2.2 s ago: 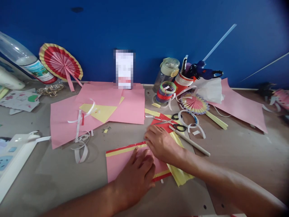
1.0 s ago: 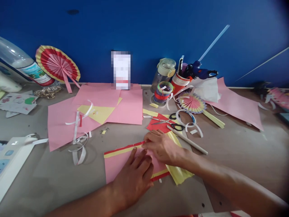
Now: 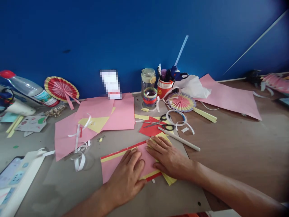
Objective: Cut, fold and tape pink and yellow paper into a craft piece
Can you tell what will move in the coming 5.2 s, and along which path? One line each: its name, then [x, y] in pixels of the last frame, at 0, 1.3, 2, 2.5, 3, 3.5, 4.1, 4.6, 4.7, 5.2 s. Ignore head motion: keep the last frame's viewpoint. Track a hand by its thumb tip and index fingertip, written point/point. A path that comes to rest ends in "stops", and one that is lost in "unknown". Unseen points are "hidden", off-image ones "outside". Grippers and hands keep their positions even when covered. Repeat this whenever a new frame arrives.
creased yellow paper sheet: [168, 177] [167, 179] [167, 179] [167, 179] [163, 162] [163, 163] [182, 166] [175, 173] stops
left hand: [144, 177]/[144, 165] [130, 181]/[127, 159] [100, 181]/[100, 166] [147, 183]/[145, 161] [141, 180]/[141, 161] [140, 179]/[142, 161] [141, 179]/[141, 161] [137, 175]/[140, 161] stops
right hand: [154, 163]/[146, 150] [154, 161]/[146, 147] [154, 161]/[146, 147] [153, 161]/[146, 147] [167, 149]/[162, 139] [169, 147]/[163, 139] [181, 147]/[175, 132] [178, 156]/[167, 147] [174, 149]/[166, 142] [166, 123]/[161, 123]

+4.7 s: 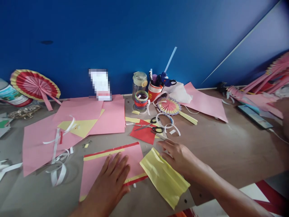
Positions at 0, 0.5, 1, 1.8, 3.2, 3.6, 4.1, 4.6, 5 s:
small yellow paper strip: [132, 120] [132, 120] [132, 120] [131, 120] [135, 150] stops
left hand: [129, 182]/[130, 168] [128, 181]/[130, 168] [127, 180]/[130, 170] [127, 180]/[130, 171] [134, 187]/[132, 172] [132, 185]/[132, 172] stops
right hand: [164, 151]/[156, 145] [157, 126]/[151, 126] [157, 127]/[152, 125] [140, 121]/[139, 120] [142, 149]/[137, 143] [145, 145]/[141, 143] [144, 146]/[141, 145] [144, 145]/[140, 141] [145, 145]/[140, 141]

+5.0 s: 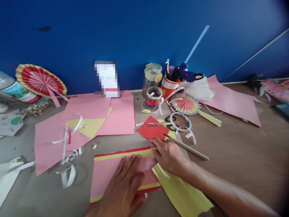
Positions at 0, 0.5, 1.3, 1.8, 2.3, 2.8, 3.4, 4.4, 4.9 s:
small yellow paper strip: [144, 153] [142, 153] [147, 153] [146, 153] [145, 153] [143, 148] [126, 146] [126, 147] [123, 147]
black-handled scissors: [163, 124] [163, 124] [163, 124] [163, 124] [163, 124] [163, 124] [163, 124] [162, 124] [159, 130]
left hand: [143, 193]/[143, 178] [142, 193]/[143, 177] [141, 191]/[142, 176] [142, 191]/[142, 177] [142, 193]/[143, 177] [130, 178]/[133, 170] [129, 151]/[128, 157] [129, 153]/[127, 156] [126, 153]/[127, 153]
right hand: [157, 149]/[151, 143] [155, 151]/[154, 156] [159, 141]/[154, 144] [154, 147]/[154, 149] [155, 146]/[156, 150] [157, 148]/[155, 151] [169, 143]/[162, 145] [174, 127]/[165, 123] [165, 139]/[155, 130]

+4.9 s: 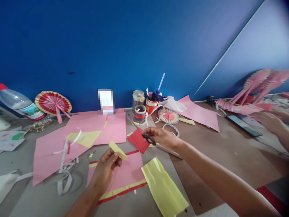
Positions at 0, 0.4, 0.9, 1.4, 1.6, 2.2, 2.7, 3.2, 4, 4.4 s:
small yellow paper strip: [117, 150] [115, 151] [118, 152] [119, 153] [120, 154] [120, 154] [120, 154] [120, 155] [88, 146] [79, 145]
black-handled scissors: [144, 135] [126, 163] [127, 165] [127, 166] [127, 167] [127, 168] [127, 167] [128, 168] [103, 144] [95, 141]
pleated paper fan with purple rim and yellow handle: [168, 116] [168, 116] [166, 117] [163, 118] [163, 118] [165, 119] [165, 118] [155, 88] [66, 100] [62, 97]
thin white tape roll: [171, 130] [171, 130] [171, 130] [171, 130] [171, 130] [168, 136] [168, 136] [137, 143] [83, 115] [82, 114]
left hand: [119, 152]/[120, 154] [117, 152]/[118, 151] [119, 153]/[119, 154] [120, 154]/[121, 156] [121, 154]/[121, 157] [122, 155]/[122, 158] [122, 155]/[122, 158] [122, 156]/[121, 159] [87, 146]/[91, 148] [79, 143]/[83, 145]
right hand: [148, 141]/[141, 135] [133, 153]/[127, 154] [171, 120]/[173, 117] [168, 121]/[169, 120] [169, 126]/[171, 125] [174, 131]/[171, 124] [176, 133]/[173, 126] [164, 128]/[165, 113] [83, 115]/[83, 105] [78, 111]/[81, 103]

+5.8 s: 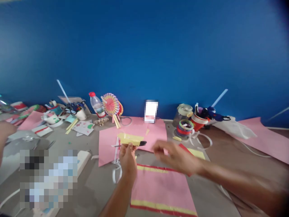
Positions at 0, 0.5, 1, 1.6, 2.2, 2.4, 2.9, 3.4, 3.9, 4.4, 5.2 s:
creased yellow paper sheet: hidden outside [167, 187] stops
small yellow paper strip: [131, 139] [139, 145] [147, 149] [165, 163] [172, 170] [166, 163] [161, 161] [160, 158] stops
black-handled scissors: [140, 143] [151, 149] [159, 155] [179, 177] [181, 185] [182, 161] [178, 177] [174, 185] stops
left hand: [133, 141]/[132, 144] [143, 147]/[140, 148] [149, 149]/[147, 149] [168, 163]/[168, 163] [174, 168]/[175, 165] [171, 164]/[169, 163] [165, 160]/[159, 163] [165, 160]/[160, 160] [167, 160]/[161, 160] [165, 161]/[161, 160] [165, 159]/[159, 158]
right hand: [149, 141]/[147, 139] [196, 216]/[191, 212] [184, 179]/[178, 164] [180, 175]/[172, 172] [180, 187]/[168, 178] [184, 169]/[174, 161] [184, 193]/[177, 184] [182, 200]/[173, 188] [177, 197]/[171, 190] [176, 194]/[171, 190] [175, 192]/[170, 188]

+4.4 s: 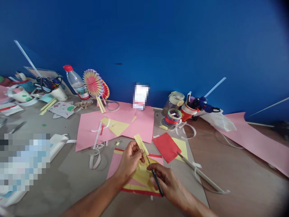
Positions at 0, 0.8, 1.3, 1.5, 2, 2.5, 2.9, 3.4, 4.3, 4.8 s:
small yellow paper strip: [141, 145] [140, 144] [142, 144] [142, 144] [138, 145] [141, 149] [143, 150] [143, 151] stops
left hand: [145, 149]/[142, 148] [145, 148]/[140, 146] [145, 148]/[139, 144] [144, 148]/[140, 145] [140, 143]/[138, 150] [143, 147]/[141, 157] [145, 148]/[141, 157] [145, 150]/[140, 158] stops
right hand: [151, 179]/[148, 176] [150, 178]/[147, 173] [150, 178]/[149, 175] [150, 178]/[149, 175] [150, 180]/[147, 175] [153, 180]/[147, 170] [153, 180]/[149, 175] [154, 181]/[150, 177] stops

